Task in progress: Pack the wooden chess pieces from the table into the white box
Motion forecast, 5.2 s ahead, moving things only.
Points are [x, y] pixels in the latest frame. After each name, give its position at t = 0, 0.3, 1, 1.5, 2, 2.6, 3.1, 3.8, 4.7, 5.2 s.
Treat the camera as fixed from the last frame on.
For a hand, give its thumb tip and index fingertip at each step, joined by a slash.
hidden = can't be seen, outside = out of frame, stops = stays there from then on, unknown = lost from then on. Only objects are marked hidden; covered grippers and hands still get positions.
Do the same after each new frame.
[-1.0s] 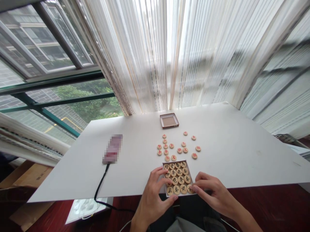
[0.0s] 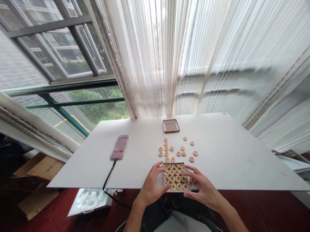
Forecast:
round wooden chess piece with red character: [179, 153] [179, 153] [179, 153] [179, 153] [182, 162] [176, 170] [168, 167] [163, 163] [169, 169] [171, 169]
left hand: [170, 185]/[167, 173] [170, 194]/[168, 173] [164, 170]/[165, 167] [163, 169]/[165, 167] [162, 168]/[164, 166] [178, 171]/[178, 169] [168, 167]/[169, 164] [164, 165]/[163, 159] [170, 172]/[171, 165] [173, 175]/[175, 165]
right hand: [186, 193]/[183, 177] [187, 194]/[183, 175] [179, 156]/[177, 155] [179, 155]/[177, 154] [184, 166]/[181, 162] [181, 175]/[178, 170] [192, 167]/[190, 166] [190, 167]/[188, 167] [188, 169]/[186, 165] [174, 170]/[172, 165]

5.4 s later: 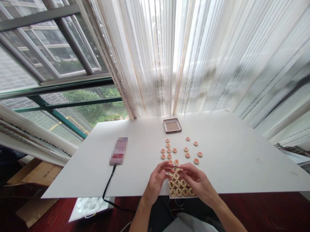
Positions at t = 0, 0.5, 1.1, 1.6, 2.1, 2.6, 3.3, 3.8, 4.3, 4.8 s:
round wooden chess piece with red character: [179, 171] [181, 172] [174, 172] [174, 174] [173, 170] [174, 172] [176, 174] [173, 171] [170, 171] [169, 170]
left hand: [165, 171]/[170, 162] [153, 166]/[159, 161] [164, 175]/[166, 168] [165, 173]/[166, 168] [170, 174]/[171, 169] [172, 175]/[174, 171] [170, 175]/[171, 171] [167, 175]/[169, 171] stops
right hand: [182, 174]/[177, 169] [182, 174]/[179, 172] [176, 173]/[173, 171] [175, 174]/[174, 175] [175, 173]/[173, 168] [176, 173]/[171, 168] [178, 176]/[178, 176] [175, 174]/[171, 172] [173, 173]/[170, 174] [174, 175]/[170, 174]

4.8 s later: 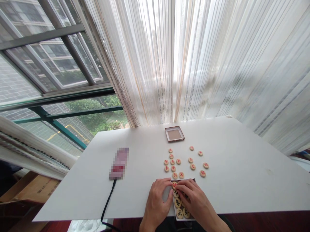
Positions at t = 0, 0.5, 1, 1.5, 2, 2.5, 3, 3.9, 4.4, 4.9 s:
right hand: [180, 190]/[175, 190] [192, 189]/[188, 186] [198, 188]/[195, 185] stops

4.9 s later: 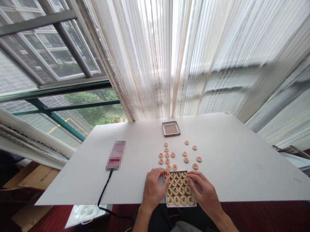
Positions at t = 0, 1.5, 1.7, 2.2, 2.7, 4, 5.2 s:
left hand: [167, 177]/[168, 174] [168, 178]/[169, 173] [166, 175]/[167, 172] [163, 167]/[165, 166] [170, 180]/[172, 176] [160, 150]/[163, 149] [160, 159]/[162, 157]

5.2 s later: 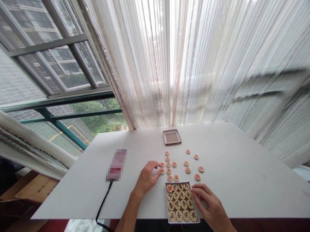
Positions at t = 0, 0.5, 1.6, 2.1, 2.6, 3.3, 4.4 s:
left hand: [161, 169]/[162, 167] [162, 174]/[165, 172] [170, 190]/[172, 185] [171, 191]/[174, 187] [167, 187]/[169, 183] [170, 190]/[171, 186] [169, 188]/[171, 187]
right hand: [195, 195]/[191, 192] [195, 195]/[191, 192] [195, 195]/[191, 193] [196, 194]/[191, 192] [207, 173]/[204, 169] [202, 172]/[201, 168] [188, 175]/[187, 174]

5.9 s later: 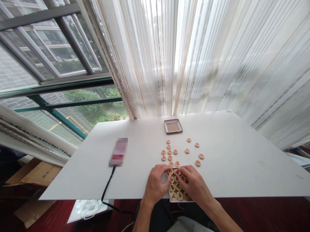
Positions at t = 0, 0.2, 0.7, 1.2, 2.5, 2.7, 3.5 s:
round wooden chess piece with red character: [179, 173] [185, 171] [185, 173] [181, 172] [183, 171] [182, 171] [174, 171]
right hand: [179, 174]/[177, 174] [184, 173]/[181, 169] [186, 175]/[181, 170] [182, 175]/[178, 170] [184, 172]/[180, 173] [183, 172]/[180, 171] [178, 176]/[174, 175]

